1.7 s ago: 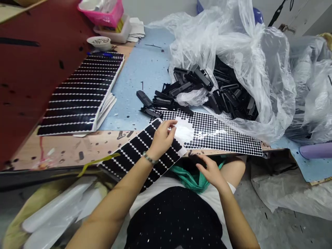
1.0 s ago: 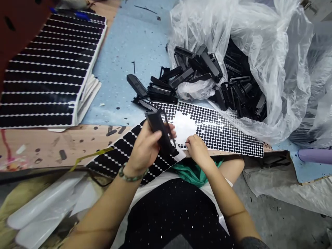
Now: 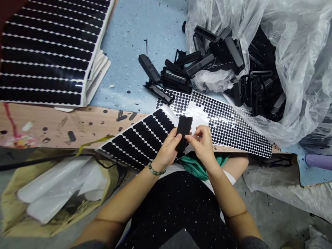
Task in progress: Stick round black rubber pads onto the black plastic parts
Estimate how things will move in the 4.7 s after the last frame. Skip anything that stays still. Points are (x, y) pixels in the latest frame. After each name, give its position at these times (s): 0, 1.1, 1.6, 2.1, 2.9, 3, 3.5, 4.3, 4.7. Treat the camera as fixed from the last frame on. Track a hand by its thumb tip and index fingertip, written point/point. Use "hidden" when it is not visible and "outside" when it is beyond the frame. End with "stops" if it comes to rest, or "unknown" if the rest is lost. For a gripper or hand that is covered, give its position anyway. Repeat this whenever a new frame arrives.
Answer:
black plastic part: (183, 133) (174, 117) (187, 122) (191, 124) (196, 127) (196, 128) hidden hidden hidden
black plastic part: (159, 93) (159, 93) (159, 93) (159, 93) (159, 93) (159, 93) (163, 89) (190, 124) (193, 127)
sheet of black strip pads: (143, 140) (140, 135) (152, 130) stops
left hand: (183, 133)/(186, 130) (177, 114)/(178, 114) (187, 119)/(189, 118) (194, 131)/(186, 118) (198, 134)/(187, 124) (199, 134)/(189, 124) (158, 92)/(161, 85) (192, 122)/(195, 118) (197, 127)/(198, 122)
right hand: (186, 134)/(191, 133) (194, 126)/(198, 119) (201, 128)/(201, 129) (207, 126)/(208, 132) (206, 129)/(218, 119) (205, 129)/(221, 116) (217, 150)/(213, 141) (207, 128)/(208, 128) (199, 128)/(198, 131)

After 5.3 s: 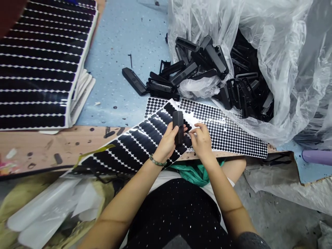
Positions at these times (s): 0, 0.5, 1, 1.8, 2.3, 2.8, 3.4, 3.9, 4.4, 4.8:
black plastic part: (178, 128) (178, 135) (180, 138) (203, 169) hidden hidden hidden hidden hidden hidden
black plastic part: (134, 81) (134, 81) (134, 81) (134, 81) (139, 86) (173, 124) (184, 132) (178, 124) (178, 134) (179, 137)
left hand: (179, 124)/(181, 121) (182, 141)/(173, 128) (186, 144)/(175, 132) (136, 82)/(127, 78) (146, 91)/(137, 90) (180, 134)/(176, 124) (187, 141)/(185, 128) (177, 123)/(178, 121) (186, 140)/(176, 127) (188, 142)/(177, 130)
right hand: (191, 132)/(190, 134) (195, 135)/(198, 139) (196, 136)/(199, 139) (204, 165)/(198, 155) (203, 137)/(200, 136) (192, 132)/(193, 134) (187, 135)/(188, 139) (187, 129)/(187, 131) (195, 133)/(198, 138) (195, 134)/(197, 140)

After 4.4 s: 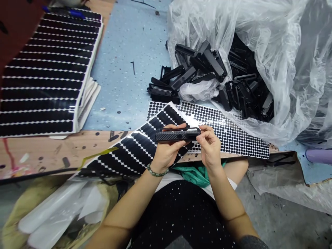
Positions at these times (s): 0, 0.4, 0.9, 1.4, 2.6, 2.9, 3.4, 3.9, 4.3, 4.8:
black plastic part: (177, 136) (179, 139) (182, 141) hidden hidden hidden hidden hidden hidden hidden
black plastic part: hidden hidden (166, 98) (168, 95) (185, 129) (186, 133) (173, 124) (169, 127) (174, 133) (173, 135)
left hand: (186, 141)/(177, 129) (188, 143)/(177, 132) (189, 145)/(176, 135) (162, 102)/(168, 92) (182, 126)/(189, 130) (179, 130)/(183, 129) (169, 123)/(175, 125) (179, 130)/(175, 121) (184, 138)/(177, 127) (184, 140)/(176, 129)
right hand: (195, 135)/(198, 140) (195, 136)/(197, 141) (187, 139)/(197, 126) (210, 164)/(207, 155) (195, 132)/(196, 133) (189, 133)/(189, 136) (186, 129)/(193, 124) (195, 127)/(197, 131) (190, 132)/(194, 137) (191, 133)/(194, 134)

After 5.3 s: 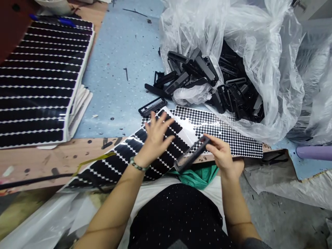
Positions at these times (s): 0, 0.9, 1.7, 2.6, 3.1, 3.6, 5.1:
black plastic part: (192, 154) (198, 187) (198, 187) (198, 187) (198, 187) (198, 187) hidden
black plastic part: (152, 107) (178, 131) (181, 135) (165, 125) (170, 135) (170, 139) hidden
green woven bag: (197, 178) (197, 178) (197, 178) (197, 178) (197, 178) (197, 178) (187, 183)
left hand: (175, 136)/(175, 121) (176, 134)/(177, 131) (180, 140)/(181, 133) (167, 126)/(166, 122) (179, 141)/(169, 129) (180, 143)/(168, 132) (169, 191)/(169, 199)
right hand: (202, 145)/(200, 136) (193, 134)/(195, 134) (187, 136)/(187, 140) (177, 130)/(177, 134) (186, 132)/(190, 137) (188, 134)/(188, 138) (208, 178)/(200, 177)

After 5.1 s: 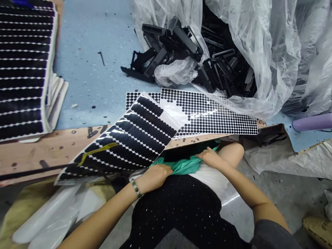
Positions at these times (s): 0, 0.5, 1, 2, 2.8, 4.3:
black plastic part: hidden hidden hidden (155, 66) (148, 107) (163, 122)
sheet of black strip pads: (127, 142) (119, 138) (124, 136) (109, 130) stops
left hand: (166, 173)/(167, 181) (142, 145)/(150, 135) (117, 101)/(117, 100) (146, 76)/(150, 61) (147, 103)/(150, 100) (168, 125)/(165, 118)
right hand: (205, 159)/(197, 159) (207, 167)/(202, 161) (140, 114)/(137, 97) (176, 100)/(179, 87) (162, 111)/(163, 113) (170, 107)/(167, 104)

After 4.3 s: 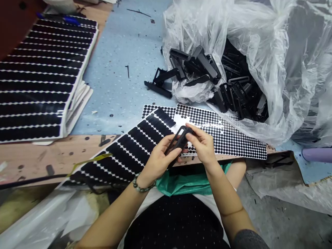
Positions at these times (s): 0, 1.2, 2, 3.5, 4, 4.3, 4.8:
black plastic part: (158, 89) (158, 89) (160, 91) (176, 130) (158, 125) (157, 125) (165, 133)
left hand: (183, 147)/(179, 137) (179, 143)/(181, 135) (160, 95)/(166, 92) (178, 131)/(181, 126) (157, 122)/(159, 120) (156, 123)/(158, 122) (170, 138)/(161, 127)
right hand: (188, 130)/(184, 124) (183, 144)/(186, 146) (205, 145)/(201, 143) (181, 133)/(183, 136) (174, 129)/(178, 124) (173, 126)/(171, 128) (182, 130)/(185, 135)

